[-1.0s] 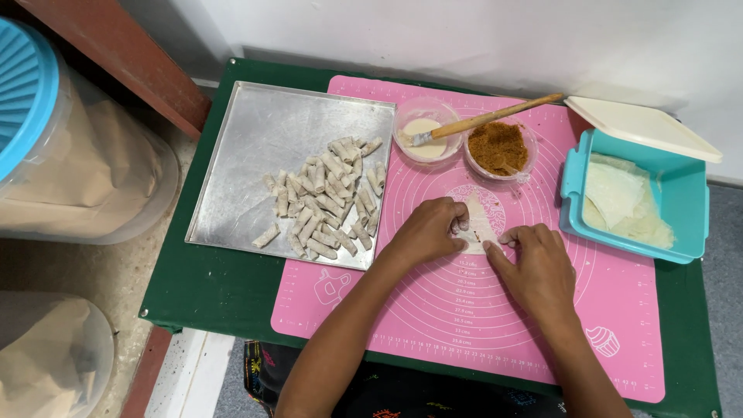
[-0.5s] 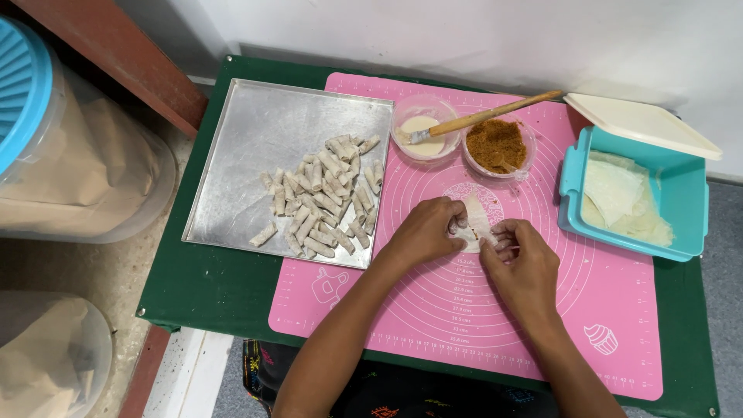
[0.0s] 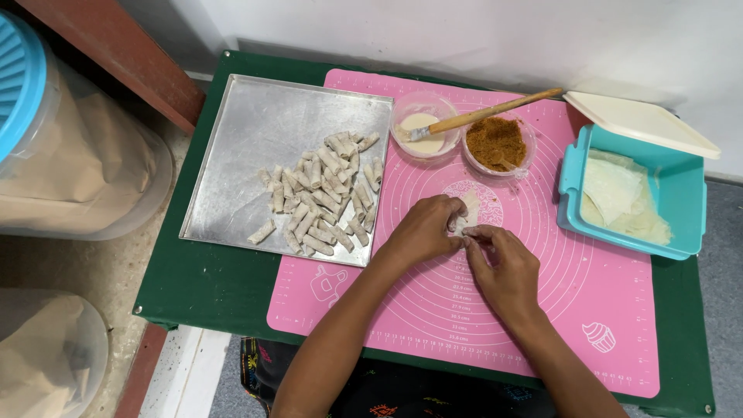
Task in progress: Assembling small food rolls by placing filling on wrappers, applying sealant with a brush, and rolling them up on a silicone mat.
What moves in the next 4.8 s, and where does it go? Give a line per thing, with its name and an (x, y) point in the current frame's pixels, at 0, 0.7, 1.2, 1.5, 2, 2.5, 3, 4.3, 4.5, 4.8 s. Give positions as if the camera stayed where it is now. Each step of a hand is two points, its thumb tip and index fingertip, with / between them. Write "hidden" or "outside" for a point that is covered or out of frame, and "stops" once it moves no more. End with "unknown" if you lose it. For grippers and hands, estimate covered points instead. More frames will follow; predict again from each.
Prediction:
left hand: (459, 245)/(461, 218) (449, 251)/(449, 246) (451, 254)/(458, 240) (454, 255)/(462, 234) (455, 244)/(449, 248) (454, 255)/(450, 239) (454, 237)/(453, 225) (454, 229)/(452, 227) (455, 228)/(454, 224) (459, 235)/(461, 217)
right hand: (468, 238)/(474, 236) (485, 234)/(483, 226) (471, 240)/(471, 233) (469, 240)/(471, 234) (471, 243)/(475, 237) (474, 240)/(474, 238) (473, 237)/(483, 230) (475, 228)/(484, 228) (476, 234)/(480, 226) (474, 226)/(476, 222)

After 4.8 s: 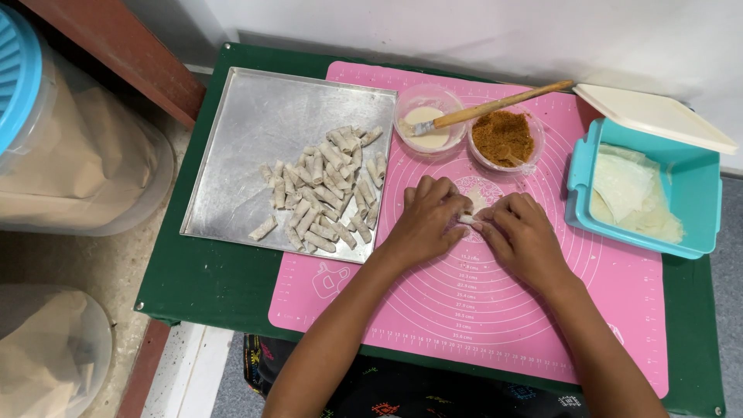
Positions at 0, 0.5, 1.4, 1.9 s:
left hand: (462, 232)/(464, 214) (463, 218)/(461, 215) stops
right hand: (477, 223)/(480, 219) (478, 219)/(484, 212) (480, 220)/(482, 202) (482, 214)/(484, 205)

